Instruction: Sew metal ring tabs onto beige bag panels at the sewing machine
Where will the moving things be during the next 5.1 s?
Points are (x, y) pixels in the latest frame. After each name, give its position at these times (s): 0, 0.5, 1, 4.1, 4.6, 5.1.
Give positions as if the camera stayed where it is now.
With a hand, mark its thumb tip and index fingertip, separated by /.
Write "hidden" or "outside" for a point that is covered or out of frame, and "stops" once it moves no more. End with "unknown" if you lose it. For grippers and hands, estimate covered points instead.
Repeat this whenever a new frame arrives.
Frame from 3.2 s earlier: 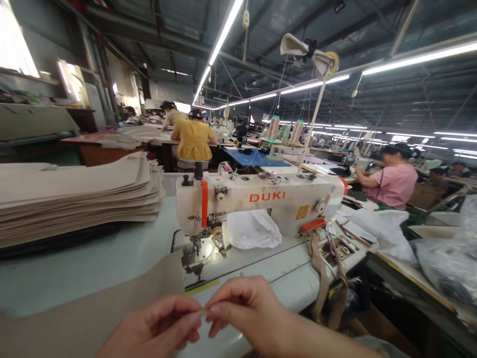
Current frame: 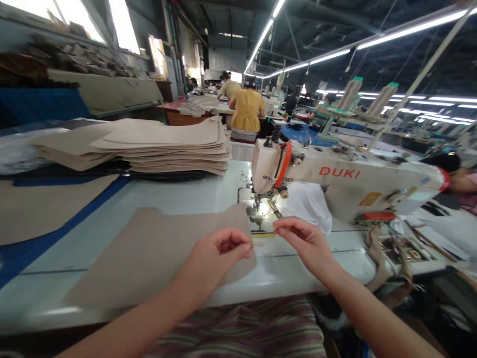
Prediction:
beige tab with metal ring: (253, 245) (232, 261) (207, 282) hidden hidden (243, 244)
white plastic bag: (306, 206) (317, 218) (332, 233) hidden hidden hidden

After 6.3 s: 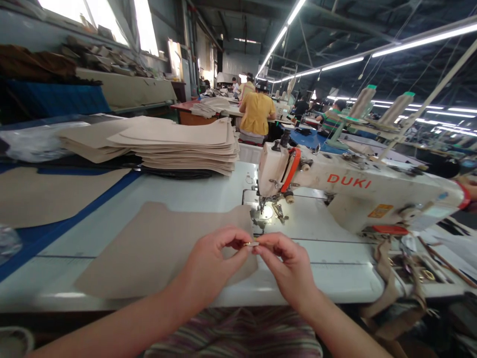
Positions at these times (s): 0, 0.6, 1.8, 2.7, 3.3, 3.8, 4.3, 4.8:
beige tab with metal ring: (253, 245) (255, 243) (264, 229) (257, 218) stops
left hand: (251, 247)/(254, 250) (252, 246)/(255, 251) (250, 231)/(253, 215) (254, 219)/(253, 227) stops
right hand: (258, 249)/(257, 248) (259, 247)/(257, 247) (263, 229)/(268, 235) (259, 222)/(259, 223) (264, 222)/(259, 225) (261, 224)/(259, 228) (264, 244)/(260, 244) (259, 243)/(256, 244)

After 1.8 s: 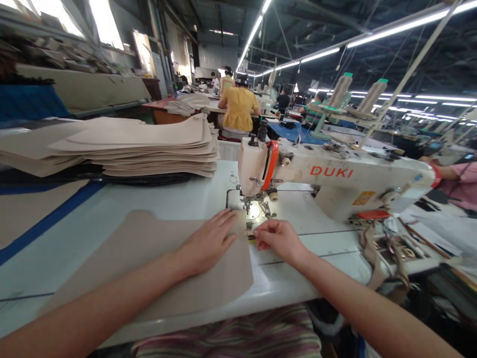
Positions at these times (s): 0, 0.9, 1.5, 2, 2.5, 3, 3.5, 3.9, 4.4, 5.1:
beige tab with metal ring: (251, 233) (244, 221) stops
left hand: (236, 236)/(240, 218) (240, 223)/(240, 232) stops
right hand: (250, 233)/(256, 238) (247, 225)/(246, 227) (252, 225)/(247, 228) (249, 227)/(247, 232) (252, 249)/(249, 249) (247, 249)/(245, 249) stops

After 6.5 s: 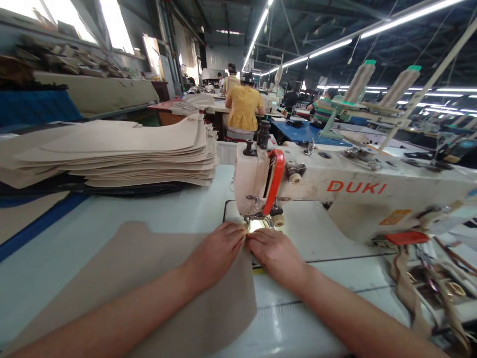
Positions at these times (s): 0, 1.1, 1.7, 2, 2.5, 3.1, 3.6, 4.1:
beige tab with metal ring: (247, 235) (247, 228) (246, 233) (246, 231) (247, 231) (247, 235) (228, 254) (219, 267)
beige bag panel: (157, 288) (166, 270) (161, 275) (163, 273) (163, 272) (164, 279) (106, 348) outside
left hand: (244, 241)/(251, 242) (244, 232)/(250, 233) (241, 237)/(250, 237) (241, 238)/(250, 239) (242, 233)/(250, 234) (244, 232)/(249, 236) (216, 271)/(227, 266) outside/(154, 306)
right hand: (248, 251)/(246, 251) (248, 247)/(247, 244) (247, 255)/(245, 250) (247, 255)/(244, 249) (248, 250)/(245, 246) (250, 250)/(244, 248) (240, 265)/(233, 262) (237, 279)/(225, 272)

